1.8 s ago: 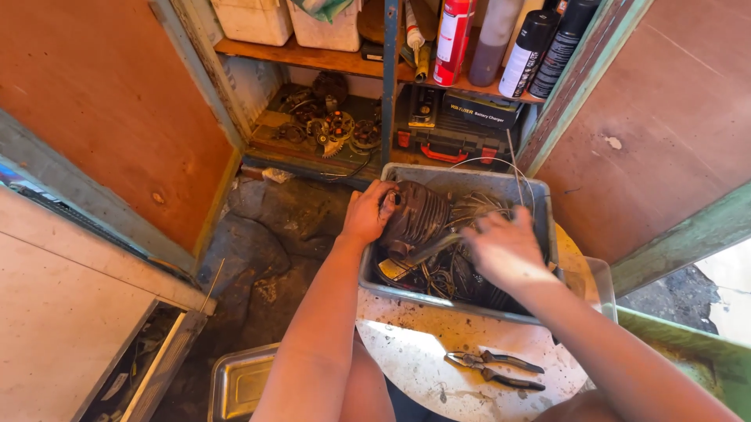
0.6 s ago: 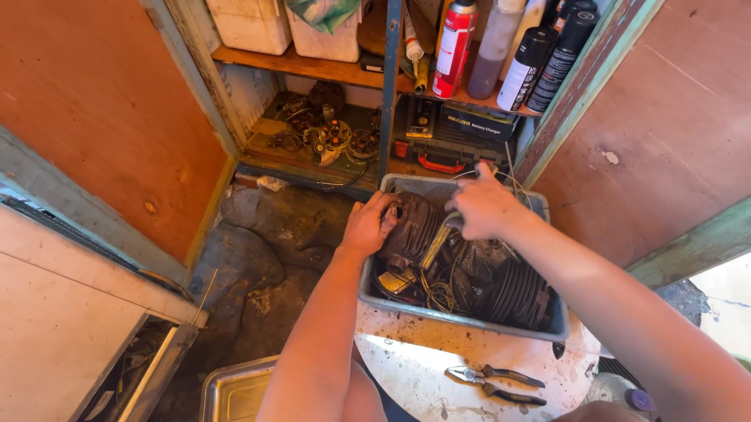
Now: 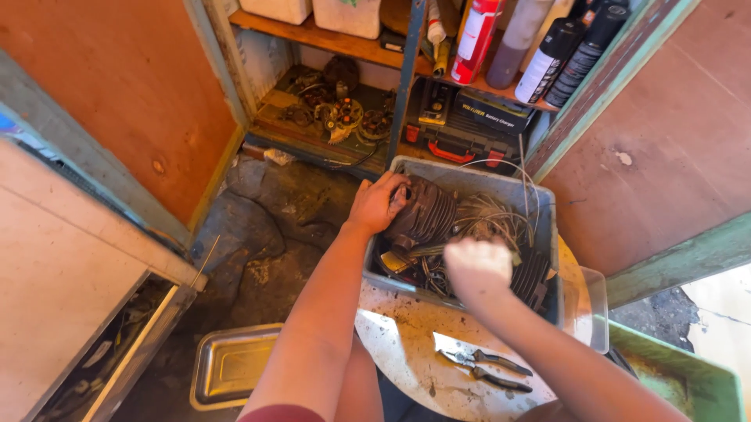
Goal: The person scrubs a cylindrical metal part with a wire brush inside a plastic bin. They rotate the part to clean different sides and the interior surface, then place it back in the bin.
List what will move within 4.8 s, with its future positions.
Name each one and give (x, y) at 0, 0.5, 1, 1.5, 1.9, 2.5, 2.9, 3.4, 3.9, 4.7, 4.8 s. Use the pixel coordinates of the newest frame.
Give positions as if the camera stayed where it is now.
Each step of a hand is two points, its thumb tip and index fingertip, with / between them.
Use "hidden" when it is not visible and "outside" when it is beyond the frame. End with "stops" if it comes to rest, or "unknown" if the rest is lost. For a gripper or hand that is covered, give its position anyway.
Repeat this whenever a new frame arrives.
rusty finned metal engine cylinder: (422, 212) (423, 211) (425, 210) (428, 206) (432, 205) (434, 189) (439, 185) (442, 178) (440, 179) (444, 220) (445, 225)
yellow wire brush with black handle: (439, 249) (438, 247) (453, 231) (460, 259) (483, 218) (462, 211) (459, 211) (474, 209) (479, 214) (503, 216) (502, 224)
left hand: (405, 194)/(409, 185) (407, 193)/(409, 186) (406, 190)/(410, 184) (411, 183)/(411, 180) (416, 177)/(409, 173) (417, 155)/(408, 159) (418, 149)/(407, 154) (419, 144)/(407, 154) (420, 143)/(408, 150) (429, 214)/(415, 201) (431, 217)/(419, 203)
right hand: (458, 257)/(457, 257) (458, 253)/(454, 250) (464, 229)/(475, 223) (480, 262)/(481, 246) (498, 245)/(491, 228) (465, 258)/(466, 212) (460, 270)/(466, 217) (461, 253)/(474, 237) (467, 239)/(473, 249) (510, 239)/(508, 212) (512, 244)/(506, 220)

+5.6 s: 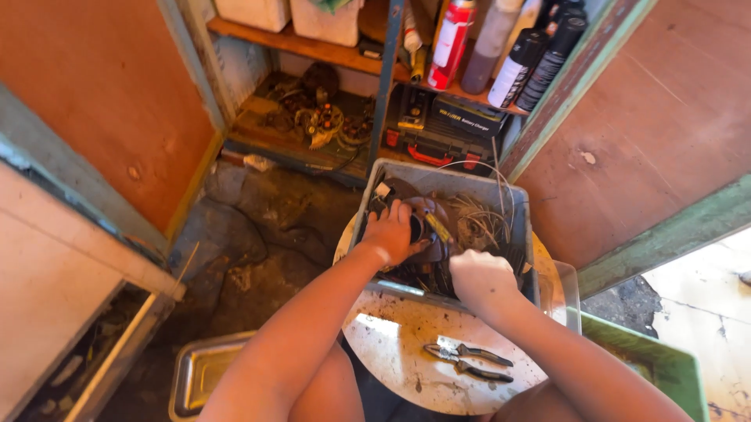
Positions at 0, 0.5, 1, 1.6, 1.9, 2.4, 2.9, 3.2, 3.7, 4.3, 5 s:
rusty finned metal engine cylinder: (420, 230) (417, 233) (422, 230) (420, 232) (422, 233) (421, 231) (417, 232) (426, 238) (441, 247) (424, 257) (425, 255)
yellow wire brush with black handle: (447, 238) (438, 225) (457, 229) (455, 257) (455, 276) (466, 251) (480, 222) (461, 220) (484, 240) (492, 228) (448, 221)
left hand: (430, 242)/(406, 210) (427, 248)/(406, 211) (427, 247)/(406, 213) (428, 246)/(404, 211) (426, 247)/(406, 206) (429, 245)/(406, 207) (413, 255)/(391, 221) (418, 259)/(406, 223) (452, 296)/(451, 262) (398, 283)/(403, 232) (405, 277)/(401, 229)
right hand: (468, 275)/(465, 277) (455, 258)/(457, 258) (465, 265)/(469, 269) (463, 287)/(461, 294) (461, 320)/(465, 313) (478, 289)/(478, 296) (502, 251)/(493, 220) (482, 249)/(471, 218) (480, 244)/(484, 227) (493, 236)/(498, 226) (456, 231)/(451, 219)

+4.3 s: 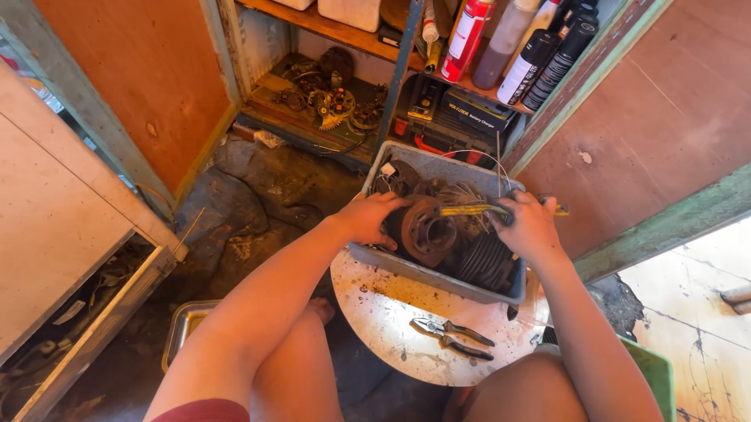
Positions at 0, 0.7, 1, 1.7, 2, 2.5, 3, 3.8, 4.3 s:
yellow wire brush with black handle: (490, 210) (450, 198) (430, 210) (448, 210) (451, 250) (471, 243) (462, 237) (462, 218) (463, 220)
left hand: (397, 251)/(407, 205) (404, 246)/(405, 203) (403, 246)/(402, 205) (404, 247)/(402, 205) (404, 246)/(403, 203) (425, 255)/(443, 211) (412, 262)/(439, 208) (417, 260)/(441, 209) (418, 260)/(443, 208)
right hand: (490, 217)/(496, 209) (457, 208)/(453, 197) (436, 210)/(434, 200) (455, 209)/(458, 192) (457, 256)/(464, 242) (500, 266)/(480, 250) (475, 248)/(470, 247) (450, 221)/(445, 217) (456, 227)/(456, 224)

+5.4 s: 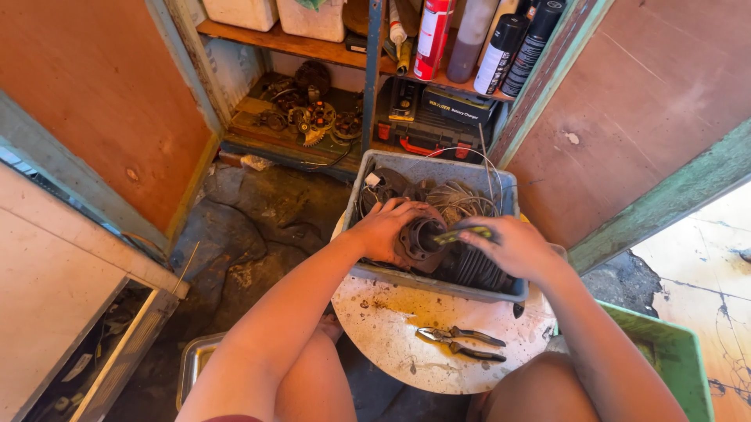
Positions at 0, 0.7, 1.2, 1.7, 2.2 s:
yellow wire brush with black handle: (459, 234) (447, 269) (452, 270) (485, 234) (492, 225)
left hand: (411, 270)/(427, 215) (391, 262)/(410, 212) (395, 258)/(408, 214) (404, 249)/(400, 193) (428, 246)/(428, 219)
right hand: (463, 240)/(459, 235) (481, 294)/(463, 284) (475, 284)/(465, 273) (504, 234)/(513, 211) (516, 208)/(522, 216)

